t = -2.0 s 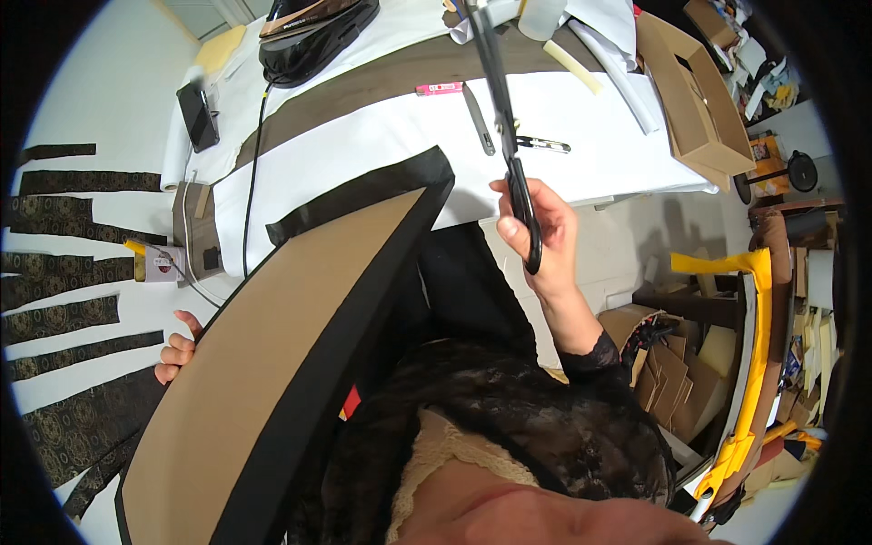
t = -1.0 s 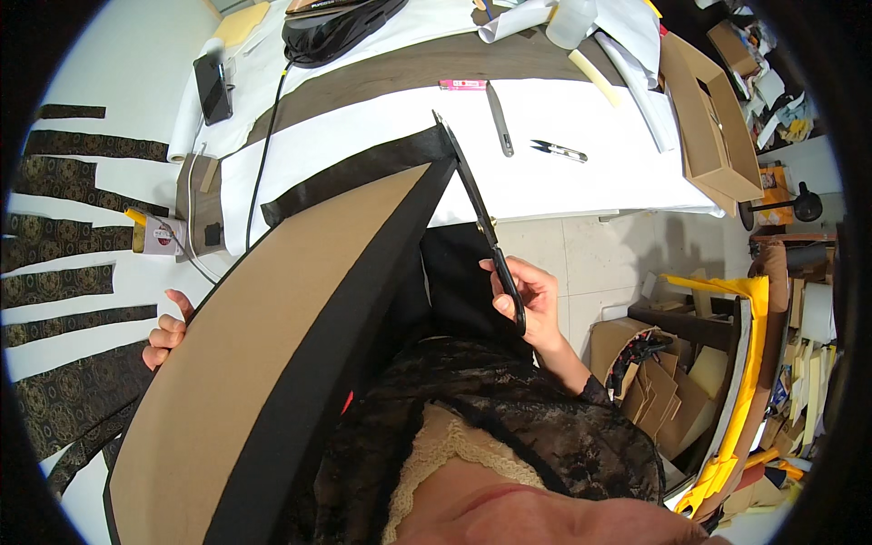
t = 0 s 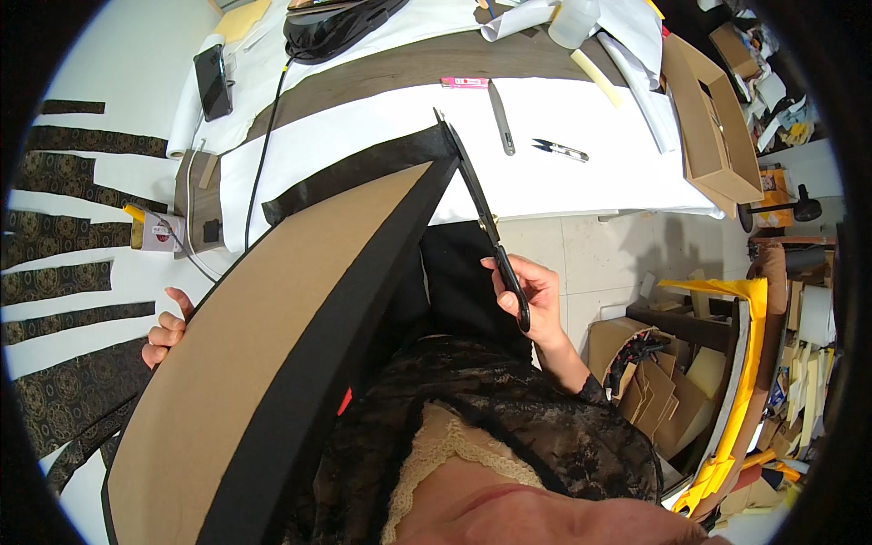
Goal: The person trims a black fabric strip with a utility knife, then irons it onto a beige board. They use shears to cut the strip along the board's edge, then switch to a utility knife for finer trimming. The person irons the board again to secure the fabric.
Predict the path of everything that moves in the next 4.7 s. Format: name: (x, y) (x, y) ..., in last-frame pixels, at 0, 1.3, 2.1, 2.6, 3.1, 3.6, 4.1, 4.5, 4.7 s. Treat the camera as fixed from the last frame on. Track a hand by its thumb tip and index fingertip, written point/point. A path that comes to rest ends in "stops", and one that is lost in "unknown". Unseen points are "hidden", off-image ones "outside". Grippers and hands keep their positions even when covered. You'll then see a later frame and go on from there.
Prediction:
beige board with black fabric edging: (256, 324) (257, 329) (253, 327) (257, 331) (258, 332) (254, 330) (246, 329) (264, 335) (270, 337)
large black-handled shears: (488, 225) (498, 217) (501, 239) (499, 230) (497, 230) (496, 230) (520, 231) (530, 242) (527, 244)
left hand: (165, 351)/(177, 355) (159, 360)/(168, 354) (161, 371)/(171, 356) (162, 360)/(173, 355) (165, 364)/(174, 354) (160, 361)/(174, 355) (160, 376)/(167, 358) (156, 374)/(162, 363) (157, 373)/(158, 366)
right hand: (492, 299)/(488, 262) (502, 291)/(496, 254) (504, 313)/(503, 270) (503, 306)/(499, 263) (499, 304)/(498, 263) (495, 300)/(496, 264) (528, 299)/(529, 262) (539, 310)/(545, 268) (538, 310)/(544, 267)

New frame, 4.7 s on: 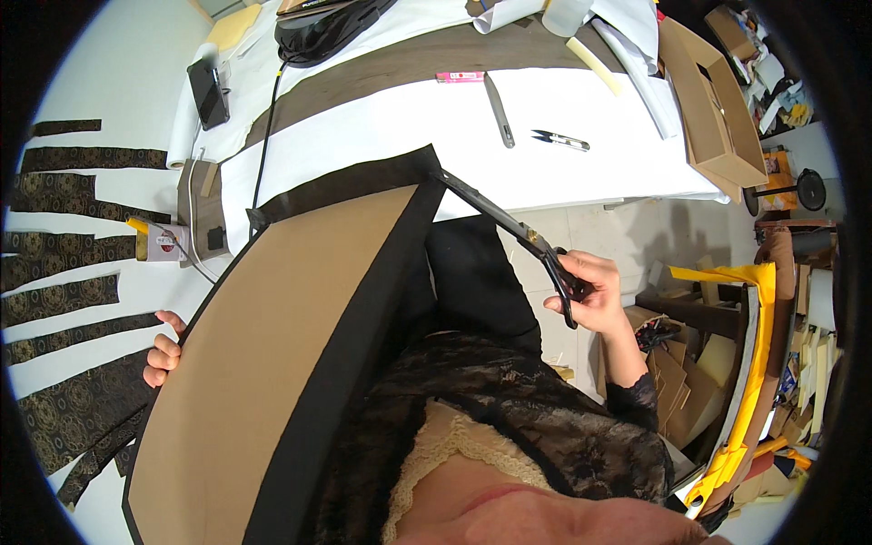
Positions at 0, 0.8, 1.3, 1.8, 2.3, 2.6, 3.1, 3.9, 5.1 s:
beige board with black fabric edging: (278, 341) (277, 341) (276, 342) (277, 340) (281, 345) (278, 345) (271, 344) (313, 226) (343, 172)
large black-handled shears: (531, 237) (530, 238) (526, 236) (534, 242) (524, 230) (524, 229) (541, 206) (544, 149) (447, 239)
left hand: (167, 381)/(168, 374) (169, 385)/(169, 373) (165, 380)/(175, 369) (166, 382)/(176, 370) (168, 373)/(172, 368) (166, 375)/(175, 366) (167, 377)/(178, 364) (217, 256)/(200, 253) (312, 256)/(317, 254)
right hand: (545, 304)/(549, 260) (539, 300)/(542, 261) (550, 309)/(535, 266) (556, 311)/(545, 268) (536, 298)/(535, 255) (531, 293)/(533, 253) (541, 279)/(536, 239) (502, 177)/(506, 186) (489, 278)/(492, 245)

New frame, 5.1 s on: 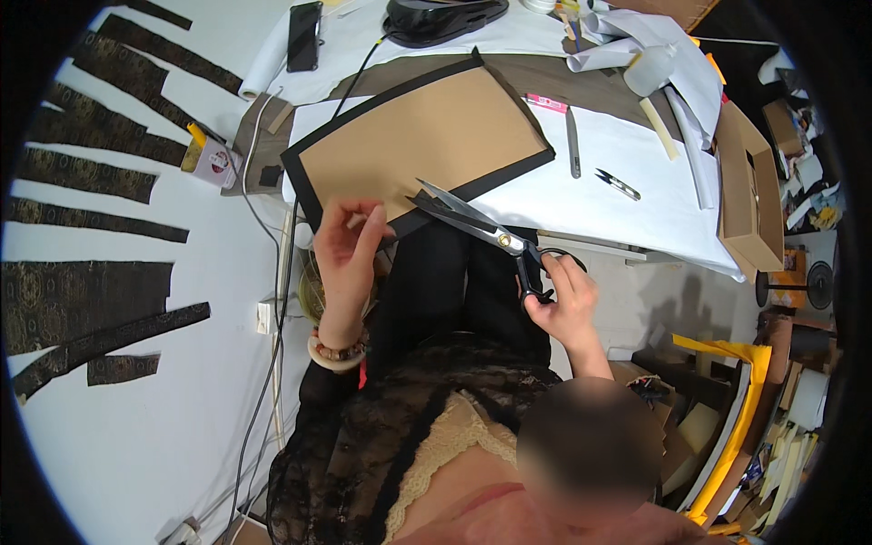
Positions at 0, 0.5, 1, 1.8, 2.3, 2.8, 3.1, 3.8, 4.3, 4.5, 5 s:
large black-handled shears: (504, 240) (490, 244) (493, 240) (482, 232) (482, 235) (498, 226) (502, 228) (505, 228) (507, 226) (507, 223) (559, 206)
small black fabric scrap: (270, 176) (270, 176) (272, 175) (272, 176) (277, 175) (270, 264) hidden hidden hidden hidden hidden
left hand: (385, 214)/(389, 214) (348, 192)/(348, 191) (275, 176)/(261, 175) (266, 178)/(260, 175) (270, 176)/(261, 179) (259, 258)/(265, 254) (334, 299)/(344, 306) (321, 296)/(323, 296) (319, 296)/(322, 301) (317, 301)/(319, 304) (340, 281)/(339, 278)
right hand: (532, 286)/(544, 256) (523, 289)/(531, 254) (515, 283)/(527, 256) (511, 278)/(518, 250) (506, 280)/(517, 253) (517, 274)/(528, 246) (516, 274)/(528, 247) (518, 275)/(531, 248) (520, 273)/(534, 246) (519, 272)/(534, 246) (545, 255)/(564, 242)

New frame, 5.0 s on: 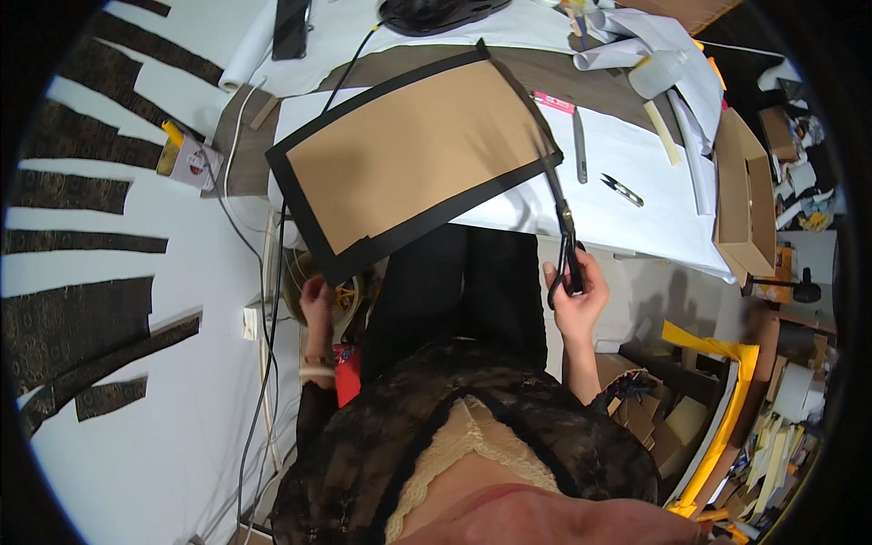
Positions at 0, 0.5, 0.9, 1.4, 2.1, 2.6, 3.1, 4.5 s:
beige board with black fabric edging: (411, 157) (409, 150) (325, 118) (323, 92) (174, 241) (198, 243) (201, 249) (211, 243)
large black-handled shears: (564, 213) (591, 201) (670, 172) (615, 99) (583, 228) (555, 237) stops
left hand: (327, 283)/(326, 280) (396, 216)/(415, 211) (261, 249)/(261, 206) (153, 257)/(165, 232) (186, 317)/(185, 299) (184, 350)/(169, 321) (189, 353)/(167, 310) (188, 353)/(162, 311)
right hand: (549, 264)/(567, 250) (570, 247)/(576, 239) (637, 214)/(633, 204) (566, 206)/(603, 165) (575, 294)/(583, 267) (558, 312)/(559, 282) stops

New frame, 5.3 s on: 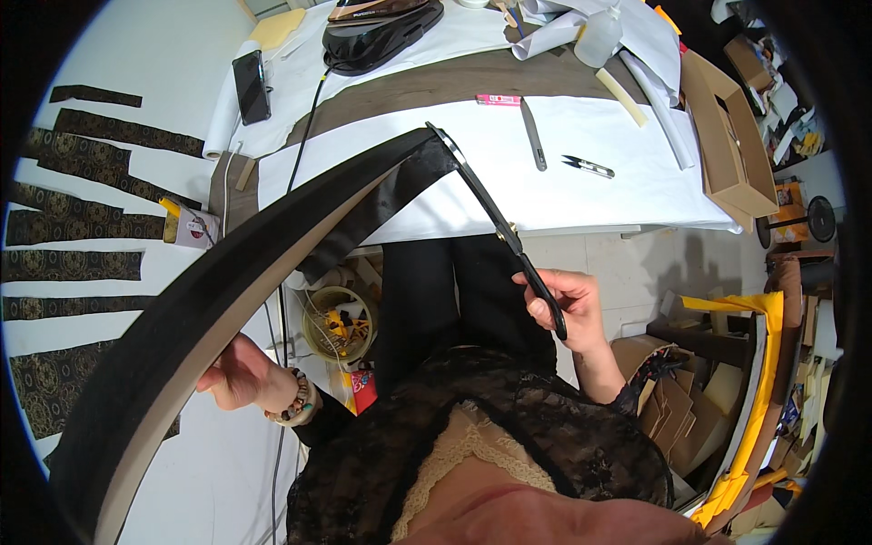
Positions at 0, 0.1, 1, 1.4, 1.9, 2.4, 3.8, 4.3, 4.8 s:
beige board with black fabric edging: (211, 293) (211, 293) (233, 283) (240, 286) (258, 297) (257, 297) (248, 168) (413, 200) (426, 192)
large black-handled shears: (507, 232) (508, 233) (507, 242) (506, 242) (503, 240) (497, 240) (556, 215) (581, 224) (499, 259)
left hand: (195, 384)/(182, 358) (194, 389)/(179, 357) (193, 385)/(182, 373) (196, 401)/(179, 372) (194, 399)/(177, 377) (197, 386)/(174, 380) (256, 267)/(248, 255) (380, 219)/(388, 210) (373, 252)/(352, 231)
right hand: (526, 307)/(520, 279) (524, 308)/(519, 280) (531, 313)/(514, 287) (530, 312)/(514, 286) (518, 312)/(514, 282) (513, 312)/(510, 283) (558, 285)/(553, 255) (577, 292)/(576, 262) (527, 307)/(539, 273)

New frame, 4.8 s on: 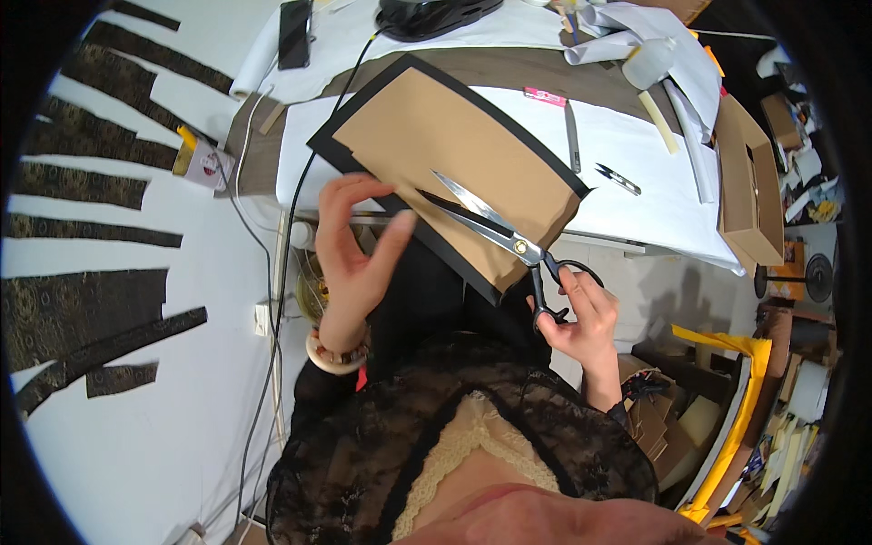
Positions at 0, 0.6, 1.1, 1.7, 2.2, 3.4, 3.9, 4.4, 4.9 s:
beige board with black fabric edging: (454, 170) (454, 170) (454, 170) (454, 170) (454, 170) (454, 171) (289, 165) (263, 193) (254, 211)
large black-handled shears: (522, 248) (483, 253) (519, 233) (524, 223) (539, 219) (625, 228) (612, 242) (575, 216) (565, 208)
left hand: (405, 216)/(388, 190) (393, 221)/(383, 211) (348, 267)/(357, 272) (313, 294)/(321, 302) (300, 296)/(310, 301) (472, 235)/(467, 206) (394, 255)/(375, 226) (377, 265)/(364, 243) (373, 267)/(364, 249)
right hand: (541, 301)/(560, 269) (514, 300)/(529, 271) (534, 289)/(544, 253) (537, 281)/(549, 245) (547, 277)/(562, 242) (594, 281)/(617, 263) (602, 308)/(599, 280) (577, 283)/(571, 258) (572, 273)/(563, 255)

